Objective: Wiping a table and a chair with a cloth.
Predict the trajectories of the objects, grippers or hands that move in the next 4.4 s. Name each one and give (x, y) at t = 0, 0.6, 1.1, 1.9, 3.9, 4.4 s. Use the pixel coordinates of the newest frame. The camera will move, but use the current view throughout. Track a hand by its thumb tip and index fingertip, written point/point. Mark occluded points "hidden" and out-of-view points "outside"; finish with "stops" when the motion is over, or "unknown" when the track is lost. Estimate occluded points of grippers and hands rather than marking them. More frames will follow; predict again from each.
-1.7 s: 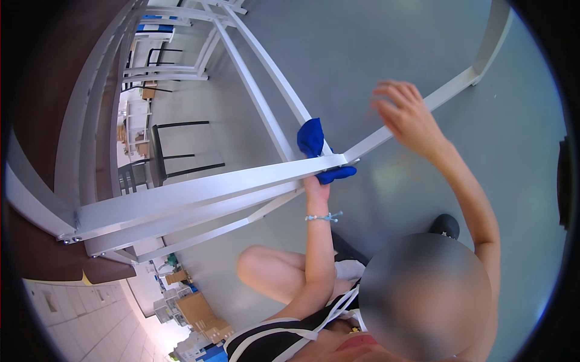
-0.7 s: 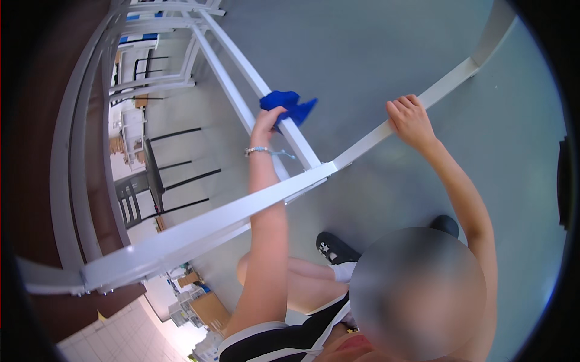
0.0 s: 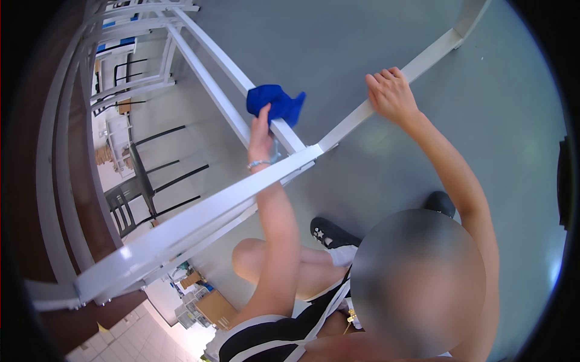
blue cloth: (275, 103) (330, 179) (335, 135) (381, 85) (441, 58) (448, 54)
left hand: (264, 104)/(270, 101) (326, 179)/(322, 169) (345, 245)/(345, 218) (347, 235)/(353, 220) (342, 224)/(350, 211) (344, 229)/(354, 215)
right hand: (372, 87)/(378, 88) (352, 175)/(345, 159) (330, 127)/(328, 119) (393, 94)/(381, 76) (446, 45)/(445, 39) (426, 22)/(437, 23)

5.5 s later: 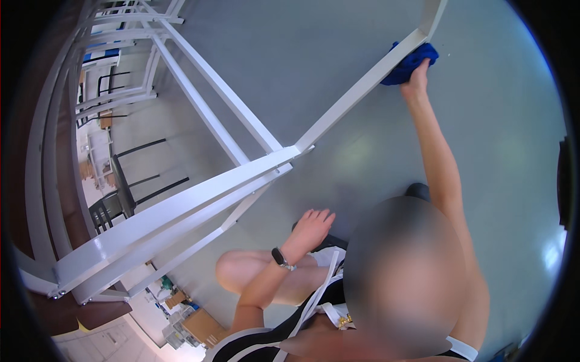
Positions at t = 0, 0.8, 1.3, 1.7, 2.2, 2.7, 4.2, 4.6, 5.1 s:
blue cloth: (410, 65) (364, 102) (318, 159) (316, 165) (312, 167) (287, 126) hidden hidden hidden
left hand: (327, 227)/(332, 214) (325, 232)/(330, 220) (326, 235)/(332, 222) (327, 236)/(334, 222) (328, 231)/(335, 218) (332, 227)/(339, 214) (384, 290)/(391, 292) unknown
right hand: (426, 58)/(407, 52) (368, 101)/(354, 98) (317, 163)/(320, 158) (316, 171)/(321, 164) (306, 171)/(312, 166) (295, 145)/(294, 135) unknown

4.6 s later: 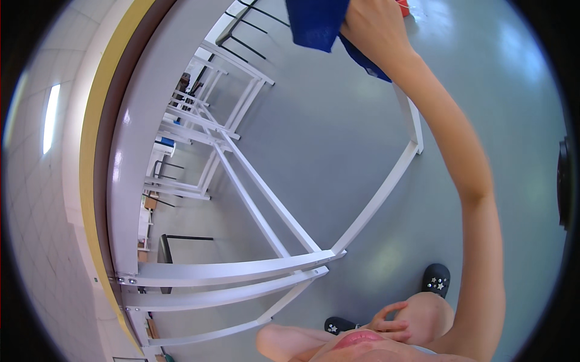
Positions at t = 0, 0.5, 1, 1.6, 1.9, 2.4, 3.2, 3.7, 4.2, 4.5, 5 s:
blue cloth: (326, 24) (339, 25) (393, 80) (429, 144) (426, 152) (421, 153) (422, 154) (422, 153) (423, 153) (424, 156) (427, 135)
right hand: (338, 6)/outside (339, 7)/outside (375, 57)/(373, 40) (424, 140)/(422, 133) (417, 153)/(421, 140) (417, 151)/(415, 151) (420, 151)/(419, 146) (419, 150)/(418, 146) (422, 151)/(420, 147) (423, 149)/(421, 149) (412, 111)/(411, 123)

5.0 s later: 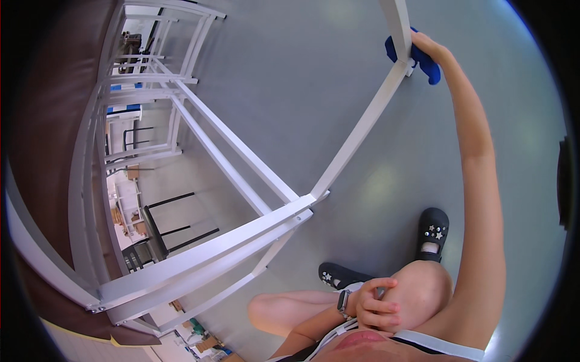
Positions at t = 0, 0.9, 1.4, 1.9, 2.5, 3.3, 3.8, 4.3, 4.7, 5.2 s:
blue cloth: (417, 56) (416, 70) (351, 126) (315, 186) (321, 200) (318, 207) (319, 218) (312, 212) (324, 211) (340, 200)
right hand: (396, 27)/(396, 41) (405, 72)/(405, 67) (352, 138)/(358, 138) (330, 197)/(329, 194) (330, 210)/(332, 208) (327, 216)/(334, 211) (315, 219)/(331, 217) (326, 222)/(329, 220) (328, 216)/(332, 212) (337, 198)/(343, 196)

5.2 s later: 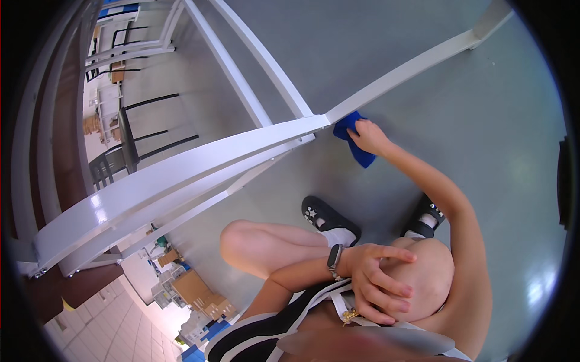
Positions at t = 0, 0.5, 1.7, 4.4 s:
blue cloth: (352, 134) (324, 101) (298, 159) (318, 125)
left hand: (393, 308)/(388, 317) (395, 312)/(393, 322) (281, 153)/(290, 136) (306, 111)/(309, 102)
right hand: (349, 130)/(356, 130) (335, 126)/(334, 121) (346, 158)/(336, 142) (371, 55)/(382, 63)

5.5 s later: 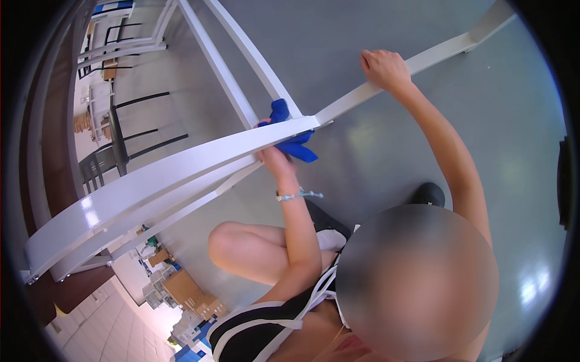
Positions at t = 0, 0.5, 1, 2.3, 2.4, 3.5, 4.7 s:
blue cloth: (289, 132) (289, 129) (320, 145) (348, 110) (345, 114) (299, 117) (329, 112)
left hand: (257, 131)/(269, 123) (269, 117)/(279, 112) (298, 148)/(293, 143) (296, 140)/(285, 129) (295, 136)/(285, 125) (297, 134)/(277, 122) (321, 142)/(319, 134)
right hand: (364, 57)/(372, 63) (363, 58)/(372, 64) (354, 84)/(355, 79) (324, 127)/(314, 118) (322, 129)/(309, 119) (310, 120)/(300, 113) (327, 108)/(325, 105)

